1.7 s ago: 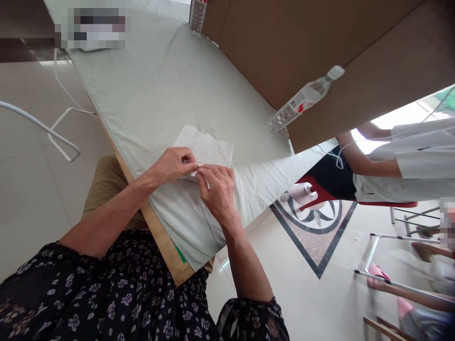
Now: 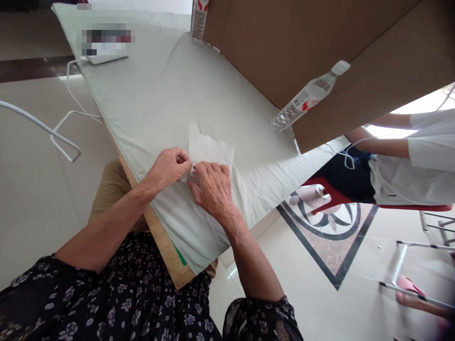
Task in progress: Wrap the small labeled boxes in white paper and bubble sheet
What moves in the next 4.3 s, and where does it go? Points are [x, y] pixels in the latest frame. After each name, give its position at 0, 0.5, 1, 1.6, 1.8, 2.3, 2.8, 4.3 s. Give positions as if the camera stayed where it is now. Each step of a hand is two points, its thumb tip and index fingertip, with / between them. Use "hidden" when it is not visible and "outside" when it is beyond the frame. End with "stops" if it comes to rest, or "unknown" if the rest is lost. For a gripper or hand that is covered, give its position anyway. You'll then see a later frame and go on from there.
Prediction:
white wrapping paper with small box: [208, 156] [213, 161] [214, 161] [213, 157] [212, 156] [207, 156] [207, 159] [200, 169]
left hand: [191, 165]/[188, 166] [197, 173]/[198, 176] [198, 174]/[201, 175] [199, 176]/[205, 177] [199, 175]/[206, 173] [195, 176]/[204, 156] [198, 174]/[205, 159] [196, 178]/[201, 163]
right hand: [192, 180]/[192, 173] [220, 186]/[219, 180] [215, 174]/[232, 165] [213, 171]/[227, 154] [209, 168]/[222, 153] [204, 181]/[201, 158] [217, 171]/[224, 157] [200, 174]/[199, 168]

